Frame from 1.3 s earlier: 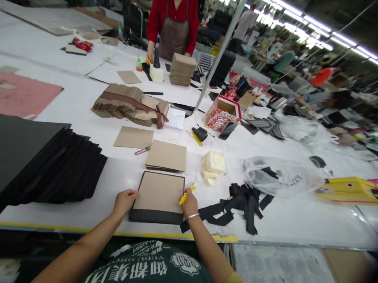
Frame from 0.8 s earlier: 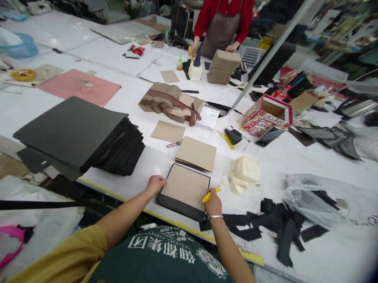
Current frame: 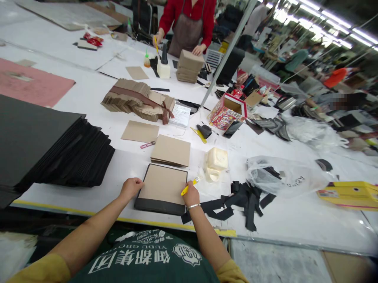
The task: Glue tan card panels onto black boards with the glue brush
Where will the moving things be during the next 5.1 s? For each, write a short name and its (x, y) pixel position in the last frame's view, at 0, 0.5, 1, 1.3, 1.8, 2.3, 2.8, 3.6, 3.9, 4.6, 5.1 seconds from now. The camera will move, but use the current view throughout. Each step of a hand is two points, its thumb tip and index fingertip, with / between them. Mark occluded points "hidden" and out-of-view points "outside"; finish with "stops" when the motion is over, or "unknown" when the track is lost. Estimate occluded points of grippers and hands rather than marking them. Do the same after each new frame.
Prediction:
yellow glue brush: (188, 187) (178, 169) (185, 173) (206, 188) (197, 213) (196, 214) (208, 213) (200, 184) (199, 186) (273, 214) (225, 199)
black fabric strip: hidden hidden hidden hidden (190, 208) (190, 209) (201, 209) (170, 183) (170, 184) (205, 194) (206, 196)
black fabric strip: hidden hidden hidden hidden hidden hidden hidden hidden hidden (255, 206) (206, 202)
left hand: (144, 183)/(142, 186) (160, 195)/(165, 187) (160, 196)/(164, 188) (160, 195)/(164, 189) (161, 196)/(165, 190) (161, 197)/(164, 189) (166, 198)/(170, 185) (156, 180)/(153, 180) (156, 180)/(153, 186) (213, 203)/(209, 206) (198, 214)/(197, 212)
right hand: (185, 189)/(186, 185) (180, 166)/(175, 167) (182, 170)/(181, 172) (202, 186)/(200, 182) (193, 216)/(191, 214) (191, 217)/(191, 213) (200, 212)/(202, 208) (191, 182)/(195, 179) (191, 184)/(194, 182) (253, 214)/(261, 208) (214, 199)/(217, 194)

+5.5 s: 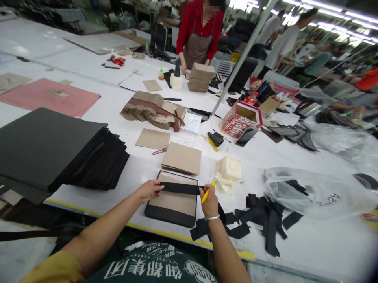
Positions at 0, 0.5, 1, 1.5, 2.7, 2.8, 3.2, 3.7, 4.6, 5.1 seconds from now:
yellow glue brush: (209, 191) (200, 183) (201, 184) (202, 181) (162, 188) (163, 190) (191, 194) (197, 203) (243, 207) (240, 209)
black fabric strip: (180, 188) (177, 177) (180, 176) (179, 176) (176, 195) (176, 195) hidden hidden hidden hidden
black board: (46, 144) (46, 144) (46, 144) (46, 144) (40, 141) (24, 138) (122, 154) (172, 199) stops
left hand: (166, 187)/(163, 187) (164, 174)/(160, 179) (165, 174)/(159, 179) (162, 172)/(159, 173) outside outside (49, 162)/(56, 157) (150, 202)/(147, 207) (160, 205)/(152, 195) (160, 204)/(152, 195)
right hand: (201, 189)/(204, 188) (194, 181)/(197, 180) (196, 182)/(198, 179) (196, 181)/(199, 178) (152, 195)/(152, 187) (154, 196)/(155, 188) (181, 193)/(185, 188) (193, 203)/(195, 201) (244, 204)/(239, 204) (237, 206)/(234, 206)

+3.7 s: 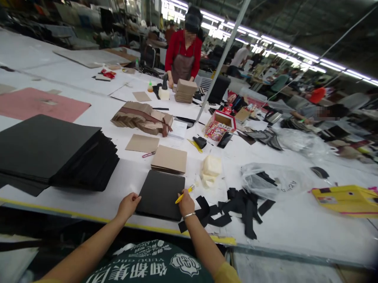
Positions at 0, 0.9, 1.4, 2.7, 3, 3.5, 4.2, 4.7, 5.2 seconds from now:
yellow glue brush: (184, 195) (222, 195) (220, 196) (191, 162) (162, 154) (179, 145) (195, 168) (206, 174) (187, 169)
tan card panel: (169, 158) (169, 158) (169, 158) (169, 158) (169, 158) (169, 158) (169, 158) (170, 154) (162, 151)
left hand: (140, 197)/(138, 201) (150, 199)/(142, 191) (150, 199)/(143, 192) (173, 174)/(175, 166) (172, 175)/(173, 168) (171, 174)/(174, 167) (173, 167)/(173, 163) (171, 161)/(173, 161) (161, 159)/(157, 155)
right hand: (180, 195)/(182, 194) (222, 191)/(219, 193) (217, 194)/(215, 194) (187, 160)/(187, 162) (160, 152)/(160, 154) (178, 143)/(178, 146) (192, 165)/(191, 168) (204, 170)/(203, 167) (181, 167)/(183, 166)

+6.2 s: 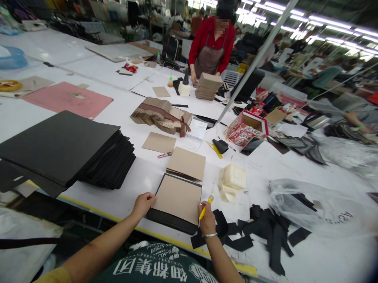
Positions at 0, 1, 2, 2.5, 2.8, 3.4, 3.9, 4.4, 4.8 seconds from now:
yellow glue brush: (206, 208) (205, 205) (203, 203) (209, 197) (180, 181) (233, 208) (233, 233) (221, 220) (218, 223)
left hand: (156, 197)/(155, 201) (158, 197)/(154, 201) (156, 196)/(154, 199) (170, 204)/(178, 200) (175, 211)/(178, 204) (180, 213)/(186, 208) (187, 221)/(191, 213) stops
right hand: (200, 206)/(201, 204) (200, 205)/(202, 202) (198, 203)/(200, 200) (202, 195)/(205, 190) (178, 176)/(176, 178) (230, 204)/(227, 201) (230, 233)/(232, 229) (220, 221)/(218, 218) (219, 223)/(217, 218)

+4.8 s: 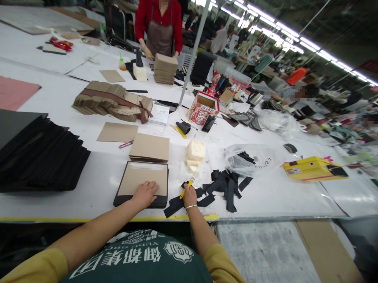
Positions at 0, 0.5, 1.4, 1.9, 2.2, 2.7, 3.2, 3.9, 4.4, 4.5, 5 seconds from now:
yellow glue brush: (186, 189) (192, 182) (164, 170) (165, 168) (167, 166) (167, 163) (168, 163) (169, 165) (168, 161) (160, 159) (120, 160)
black fabric strip: (187, 187) (180, 186) (143, 174) (149, 177) (146, 166) (146, 163) (147, 164) (149, 164) (140, 164) stops
black board: (15, 124) (15, 124) (15, 124) (15, 124) (15, 124) (15, 124) (15, 124) (15, 124) (15, 124) (15, 124) outside
left hand: (155, 196)/(159, 188) (167, 186)/(169, 173) (126, 165)/(124, 168) (142, 174)/(148, 176) (129, 162)/(131, 165) (130, 161)/(127, 166) (132, 162)/(128, 166) (133, 162)/(128, 167) (88, 156)/(85, 151) (38, 150)/(30, 144) outside
right hand: (187, 189)/(185, 186) (185, 185)/(187, 180) (155, 176)/(159, 169) (156, 176)/(159, 168) (159, 168)/(163, 165) (162, 164)/(165, 162) (163, 165)/(165, 162) (165, 166)/(167, 162) (160, 162)/(164, 157) (151, 160)/(156, 156) (107, 167)/(113, 162)

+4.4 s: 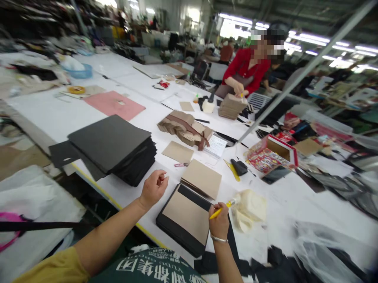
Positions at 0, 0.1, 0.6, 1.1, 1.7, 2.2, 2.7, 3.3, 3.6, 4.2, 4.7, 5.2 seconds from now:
yellow glue brush: (221, 210) (216, 205) (187, 195) (179, 175) (223, 231) (219, 232) (207, 175) (216, 168) (231, 179) (240, 216) (241, 220) (233, 222)
black board: (110, 141) (110, 141) (115, 145) (130, 160) (185, 207) (189, 217) stops
tan card panel: (202, 178) (202, 178) (202, 178) (202, 178) (202, 178) (202, 178) (202, 178) (202, 178) (202, 178) (202, 178) (211, 165) (202, 196)
left hand: (165, 179)/(164, 174) (148, 170)/(147, 164) (113, 174)/(117, 163) (144, 197)/(157, 190) (154, 216)/(169, 213) (162, 224)/(172, 220) (207, 203)/(209, 190) (205, 199)/(207, 191) (204, 194)/(207, 191) (205, 192)/(205, 188) (205, 171)/(205, 170) (182, 188)/(181, 185)
right hand: (212, 206)/(217, 202) (206, 202)/(211, 198) (176, 198)/(180, 193) (166, 176)/(174, 173) (214, 227)/(218, 225) (211, 230)/(214, 227) (205, 173)/(203, 173) (215, 166)/(213, 168) (229, 178)/(228, 178) (236, 211)/(233, 206) (234, 213)/(235, 212) (225, 217)/(229, 218)

